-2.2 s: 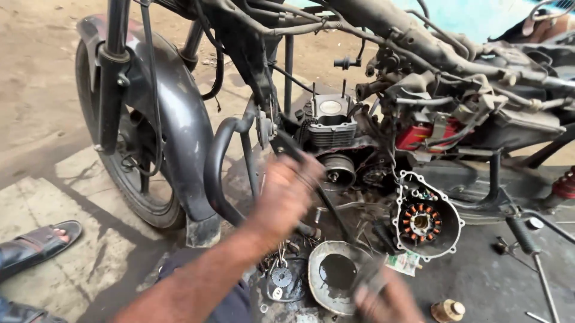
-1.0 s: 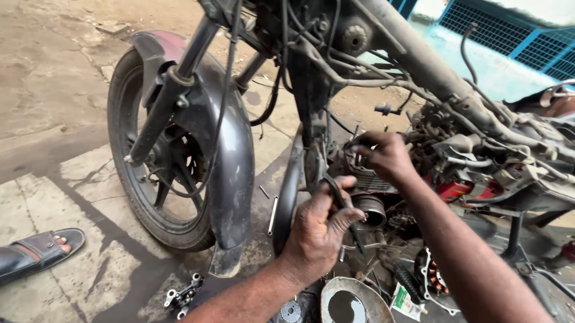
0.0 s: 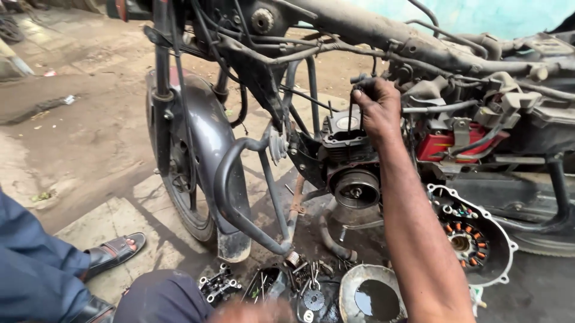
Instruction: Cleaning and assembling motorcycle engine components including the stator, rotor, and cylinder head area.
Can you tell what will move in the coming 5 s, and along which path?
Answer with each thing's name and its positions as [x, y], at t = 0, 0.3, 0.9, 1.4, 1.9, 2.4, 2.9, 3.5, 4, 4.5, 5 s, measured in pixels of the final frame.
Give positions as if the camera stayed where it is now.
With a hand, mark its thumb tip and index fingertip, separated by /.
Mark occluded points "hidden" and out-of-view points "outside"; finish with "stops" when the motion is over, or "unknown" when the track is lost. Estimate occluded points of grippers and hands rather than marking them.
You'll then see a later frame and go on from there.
black cam chain guide: [314, 187] [309, 133] [329, 99] [331, 108] [328, 110] [330, 117] [332, 127] hidden hidden hidden hidden
timing chain: [352, 106] [355, 101] [359, 103] [355, 100] [356, 101] [354, 105] [352, 109] [352, 111] [350, 122] [352, 124] [345, 112]
right hand: [352, 94]/[353, 88] [356, 91]/[357, 85] [359, 94]/[360, 89] [356, 90]/[357, 85] [357, 91]/[359, 86] [356, 94]/[358, 86] [353, 95]/[355, 89] [340, 98]/[341, 91] [327, 184]/[375, 175] [326, 191]/[365, 176] [317, 189]/[365, 176]

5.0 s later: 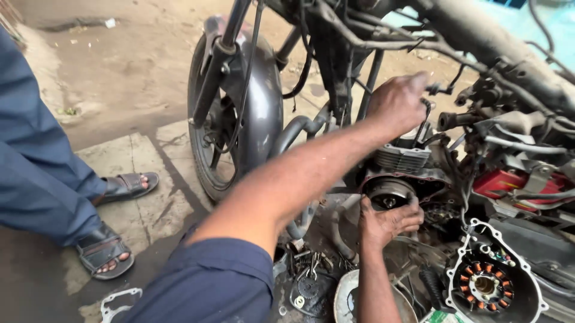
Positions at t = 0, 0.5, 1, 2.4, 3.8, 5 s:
timing chain: [422, 124] [421, 115] [422, 120] [422, 116] [369, 144] [369, 144]
left hand: [413, 102]/[420, 89] [432, 101]/[386, 75] [435, 103]/[389, 76] [432, 100]/[390, 79] [357, 152]/[354, 137] [376, 218]/[381, 198]
right hand: [358, 193]/[415, 196] [366, 195]/[416, 194] [364, 189]/[414, 196] [361, 190]/[413, 198] [362, 199]/[421, 200] [313, 298]/[309, 277]

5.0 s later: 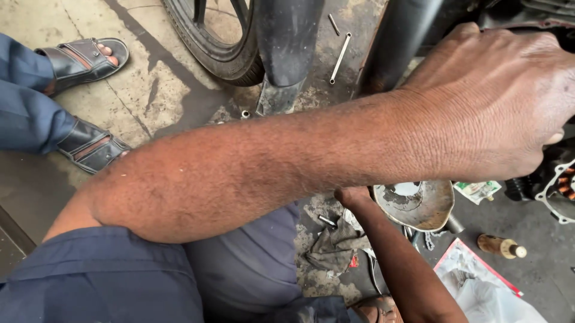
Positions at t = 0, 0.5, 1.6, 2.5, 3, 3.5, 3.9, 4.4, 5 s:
round metal flywheel rotor: hidden [517, 55] [517, 55] [517, 55] [516, 64] [497, 63] [490, 65] stops
small rotor nut: hidden hidden hidden [457, 95] [454, 101] [452, 107] [453, 95] [465, 82] [466, 83]
left hand: [534, 126]/[562, 90] [535, 128]/[538, 96] [557, 92]/[553, 60] [457, 101]/[469, 83] [465, 62]/[438, 55] [472, 50]/[435, 77] [469, 58]/[424, 80] [470, 56]/[431, 79] [470, 55]/[432, 86]
right hand: [338, 185]/[333, 165] [333, 188]/[332, 167] [344, 156]/[346, 149] [460, 89]/[460, 89] [470, 82]/[485, 84] [456, 109]/[461, 99] [451, 100]/[464, 89] [459, 82]/[470, 89] [469, 79]/[461, 92]

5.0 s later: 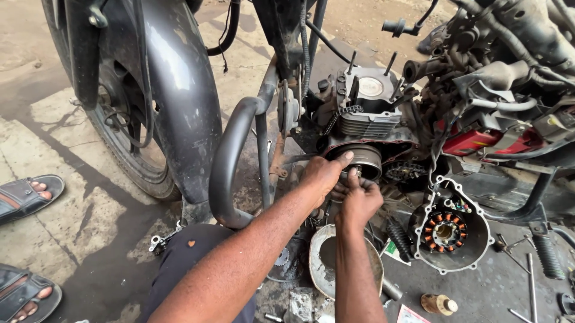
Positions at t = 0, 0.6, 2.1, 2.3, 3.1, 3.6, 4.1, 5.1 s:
right hand: [356, 170]/[355, 179] [366, 169]/[345, 183] [368, 173]/[342, 177] [357, 171]/[350, 182] [333, 189]/[337, 188] [359, 172]/[339, 186] [355, 170]/[346, 181] [359, 167]/[341, 173]

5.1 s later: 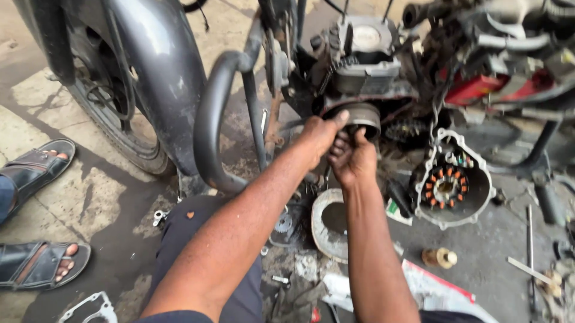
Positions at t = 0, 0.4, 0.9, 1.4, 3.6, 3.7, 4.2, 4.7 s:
round metal flywheel rotor: [358, 121] [364, 121] [371, 121] stops
dirty grey rag: [310, 301] [310, 301] outside outside outside outside outside outside
small rotor nut: [352, 133] hidden hidden hidden hidden hidden [368, 121] [368, 121]
left hand: [347, 113]/[343, 134] [369, 116]/[358, 115] [406, 215]/[368, 201] outside/[431, 280] outside outside/[500, 322] outside outside
right hand: [363, 129]/[344, 136] [326, 219]/[323, 216] [338, 318]/[352, 314] [421, 303]/[413, 298] outside outside outside outside

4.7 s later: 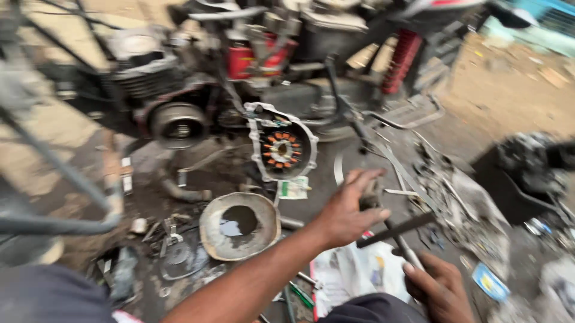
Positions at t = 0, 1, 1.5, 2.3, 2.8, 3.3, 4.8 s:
dirty grey rag: [371, 196] outside stops
metal band rotor holder tool: [395, 224] [188, 155] [173, 111] [179, 112] [184, 108] [189, 109] [178, 111]
left hand: [383, 211]/[380, 172] [200, 248]/[168, 196] [176, 165]/[171, 162] [194, 167]/[189, 160] [192, 163]/[188, 161] [194, 163]/[189, 158] [192, 141]/[164, 149]
right hand: [408, 269]/[404, 262] [185, 107]/[204, 106] [161, 72]/[183, 77] [160, 68]/[174, 67] [163, 70]/[172, 64] [176, 79]/[183, 77] [180, 74]/[193, 71]

